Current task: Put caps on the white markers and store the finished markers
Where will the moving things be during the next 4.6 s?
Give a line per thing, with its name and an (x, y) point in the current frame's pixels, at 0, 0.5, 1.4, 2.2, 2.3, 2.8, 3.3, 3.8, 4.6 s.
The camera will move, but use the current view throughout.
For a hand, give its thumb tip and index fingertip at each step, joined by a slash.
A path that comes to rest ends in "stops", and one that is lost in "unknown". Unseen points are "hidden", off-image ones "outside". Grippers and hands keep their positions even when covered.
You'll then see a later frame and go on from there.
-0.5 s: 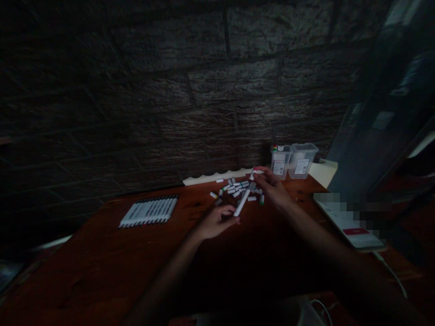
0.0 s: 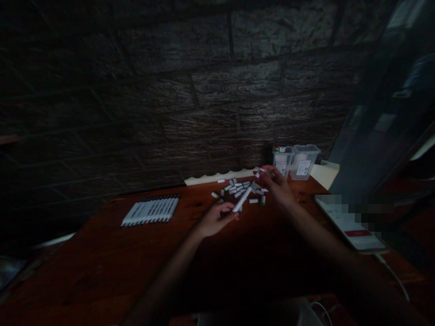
white marker with pink end: (242, 199) (233, 207) (231, 210) (227, 209) (226, 210) (221, 214) (222, 217) (223, 221) (245, 196)
white cap with pink end: (258, 173) (251, 202) (250, 206) (246, 210) (246, 211) (244, 213) (245, 214) (243, 220) (246, 214)
left hand: (239, 214)/(240, 214) (224, 195)/(231, 201) (199, 193)/(209, 182) (194, 190)/(206, 182) (194, 189)/(207, 182) (190, 184)/(209, 182) (197, 185)/(216, 185) (199, 185)/(217, 187) (187, 185)/(207, 187)
right hand: (260, 174)/(262, 170) (246, 189)/(247, 194) (255, 187)/(247, 176) (236, 202)/(233, 206) (234, 205)/(233, 210) (232, 215)/(226, 214) (232, 219)/(229, 219) (230, 223)/(229, 227) (239, 197)/(238, 194)

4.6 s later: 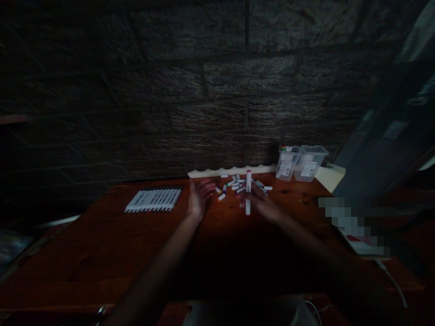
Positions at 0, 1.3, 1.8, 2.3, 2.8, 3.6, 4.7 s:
white marker with pink end: (248, 192) (254, 187) (294, 156) (294, 141) (294, 148) (294, 159) (294, 159)
white cap with pink end: (248, 209) (271, 173) hidden hidden hidden hidden hidden
white marker with dark tips: (176, 199) (176, 199) (176, 199) (176, 199) (176, 199) hidden (211, 190)
left hand: (191, 177)/(210, 180) (198, 177)/(211, 182) (202, 178)/(213, 183) (202, 178)/(214, 183) (200, 178)/(211, 182) (190, 195)/(190, 195) (211, 185)/(210, 183)
right hand: (243, 192)/(242, 189) (265, 171)/(258, 183) (292, 158)/(298, 148) (291, 135)/(290, 141) (284, 147)/(288, 150) (263, 179)/(261, 178) unknown

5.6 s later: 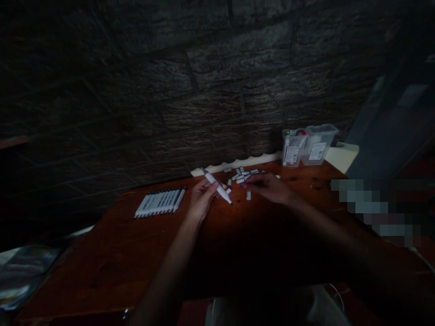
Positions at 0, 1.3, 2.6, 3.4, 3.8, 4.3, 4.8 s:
white marker with dark tips: (217, 187) (233, 199) (232, 178) (227, 182) (226, 185) (224, 189) (222, 192)
left hand: (217, 183)/(217, 183) (241, 200)/(238, 199) (221, 184)/(220, 180) (214, 190)/(217, 183) (211, 192)/(211, 188) (209, 198)/(213, 189) (206, 204)/(214, 190)
right hand: (246, 187)/(242, 186) (244, 183)/(240, 180) (250, 173)/(248, 173) (246, 181)/(243, 177) (245, 182)/(242, 180) (243, 186)/(240, 185) (243, 188)/(240, 184)

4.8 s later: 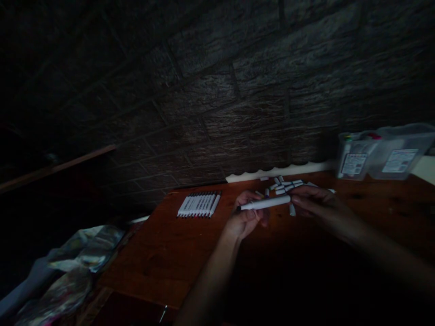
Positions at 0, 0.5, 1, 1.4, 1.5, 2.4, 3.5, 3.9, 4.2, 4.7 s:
white marker with dark tips: (269, 203) (269, 200) (271, 195) (281, 192) (280, 192) (272, 188) (270, 211) (270, 210) (277, 209) (284, 198)
left hand: (253, 215)/(260, 199) (253, 205)/(258, 186) (252, 196)/(256, 188) (260, 196)/(259, 205) (260, 197)/(260, 207) (257, 190)/(254, 199) (265, 206)/(263, 197) (261, 201)/(260, 195) (265, 207)/(260, 199) (269, 206)/(265, 195)
right hand: (292, 200)/(288, 195) (291, 208)/(289, 195) (296, 207)/(293, 191) (303, 198)/(301, 185) (303, 198)/(301, 186) (295, 197)/(292, 187) (278, 240)/(274, 229) (281, 232)/(276, 224) (294, 225)/(285, 214) (300, 202)/(298, 191)

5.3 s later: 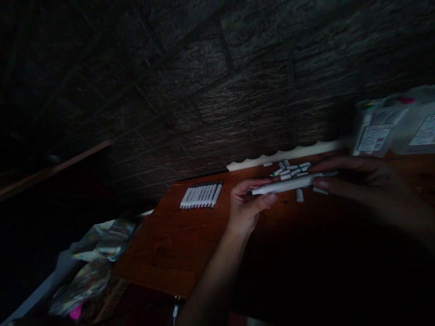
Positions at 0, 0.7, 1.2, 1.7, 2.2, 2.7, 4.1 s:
white marker with dark tips: (291, 184) (311, 147) (329, 149) (344, 143) (359, 150) (335, 171) (325, 180)
white marker cap: (300, 195) (300, 195) (299, 198) (300, 194) (286, 186) stops
left hand: (274, 197)/(268, 183) (279, 183)/(276, 178) (291, 199)/(308, 194) (297, 202)/(300, 188) (289, 193)/(287, 184) stops
right hand: (313, 184)/(309, 171) (324, 167)/(312, 164) (333, 150)/(321, 140) (348, 136)/(336, 144) (333, 150)/(320, 157) (307, 177)/(299, 174) (304, 185)/(295, 180)

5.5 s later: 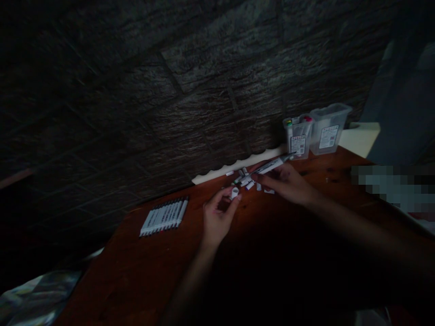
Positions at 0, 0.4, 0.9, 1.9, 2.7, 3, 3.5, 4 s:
white marker with dark tips: (273, 165) (265, 177) (261, 180) (270, 172) (278, 159) (279, 159) (264, 160) (270, 166)
right hand: (253, 179)/(248, 176) (248, 189)/(245, 187) (247, 192)/(243, 189) (251, 184)/(248, 182) (262, 162)/(275, 179) (260, 167)/(257, 164) (262, 164)/(258, 147) (253, 177)/(247, 177)

